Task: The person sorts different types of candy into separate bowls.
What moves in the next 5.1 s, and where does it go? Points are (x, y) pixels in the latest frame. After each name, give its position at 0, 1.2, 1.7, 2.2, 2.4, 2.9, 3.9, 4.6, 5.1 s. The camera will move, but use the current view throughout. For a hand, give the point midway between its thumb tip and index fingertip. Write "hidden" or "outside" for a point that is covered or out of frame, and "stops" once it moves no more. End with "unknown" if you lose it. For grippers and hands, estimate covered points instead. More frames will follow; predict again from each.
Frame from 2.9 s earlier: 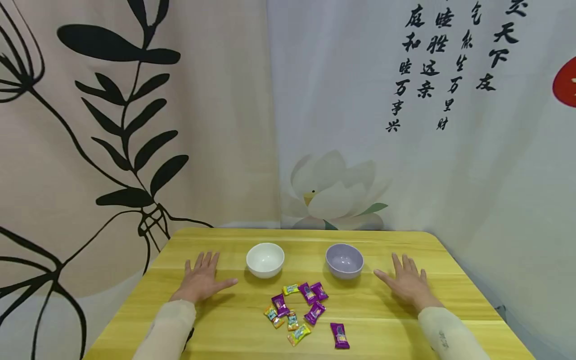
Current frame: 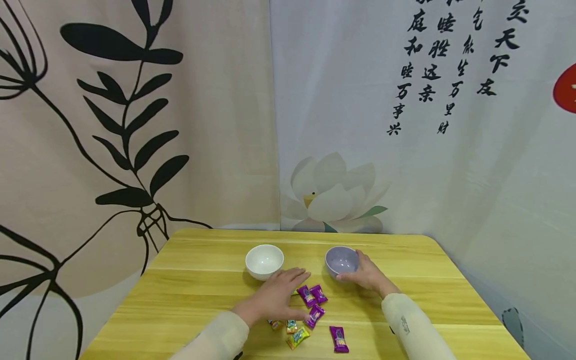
purple wrapped candy: (338, 339) (338, 339) (340, 341) (340, 338) (337, 333) (334, 327) (321, 276) (326, 251) (338, 257)
left hand: (305, 293) (336, 330) (336, 338) (331, 338) (329, 334) (328, 328) (316, 277) (322, 252) (332, 252)

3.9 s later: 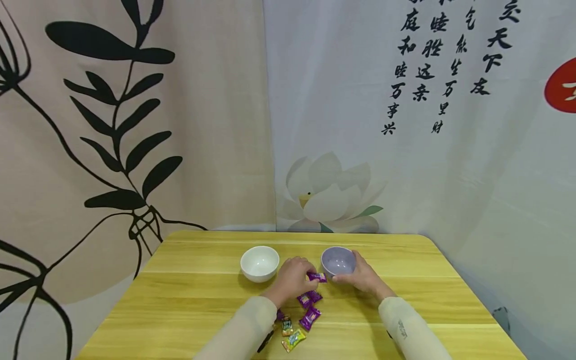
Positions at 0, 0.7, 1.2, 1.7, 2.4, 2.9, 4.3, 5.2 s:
purple wrapped candy: (317, 277) (321, 252) (333, 258) (338, 271) stops
left hand: (311, 279) (317, 253) (327, 253) (316, 254) (303, 271) (299, 290) (298, 299) (297, 294)

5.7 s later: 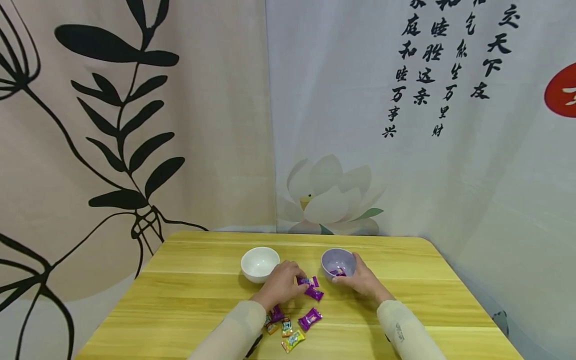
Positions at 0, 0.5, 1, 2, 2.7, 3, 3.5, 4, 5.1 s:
purple wrapped candy: (308, 282) (315, 267) (324, 257) (334, 267) stops
left hand: (302, 283) (310, 268) (319, 257) (319, 253) (309, 266) (308, 276) (307, 288) (308, 291) (307, 294)

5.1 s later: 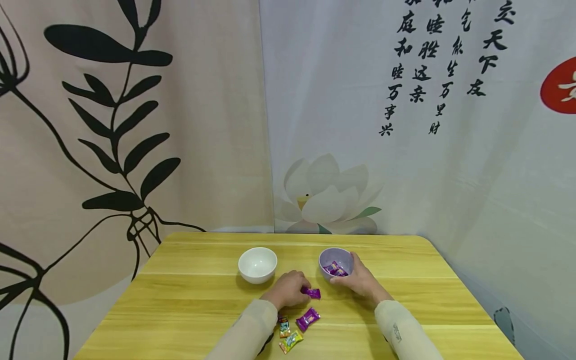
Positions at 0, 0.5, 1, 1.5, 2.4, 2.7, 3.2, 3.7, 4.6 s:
purple wrapped candy: (311, 293) (309, 286) (307, 275) (309, 260) (330, 253) (333, 267) hidden hidden hidden
left hand: (304, 295) (303, 289) (301, 277) (303, 263) (324, 254) (328, 251) (323, 253) (313, 263) (300, 306)

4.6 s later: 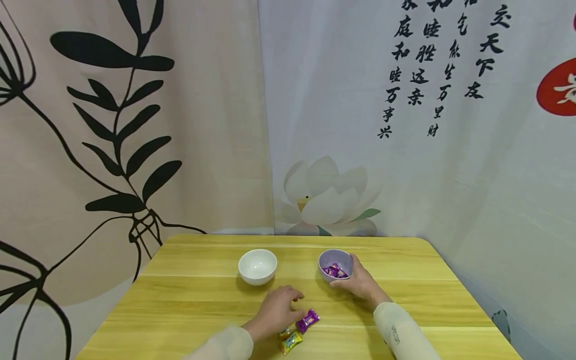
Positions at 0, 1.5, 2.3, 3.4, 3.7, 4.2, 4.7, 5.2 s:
purple wrapped candy: (308, 321) (309, 316) (307, 298) (321, 256) (326, 254) (334, 255) (342, 269) (342, 269)
left hand: (300, 306) (300, 318) (302, 302) (316, 259) (321, 256) (328, 257) (319, 256) (309, 261)

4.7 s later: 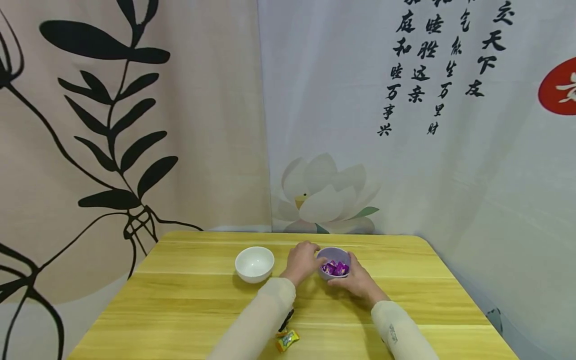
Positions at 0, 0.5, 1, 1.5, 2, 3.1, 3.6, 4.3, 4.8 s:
purple wrapped candy: (269, 312) (269, 312) (269, 312) (269, 312) (269, 312) (273, 304) (281, 296) (299, 272) (316, 255)
left hand: (317, 254) (307, 260) (292, 276) (268, 300) (266, 306) (267, 306) (275, 296) (293, 274) (310, 258)

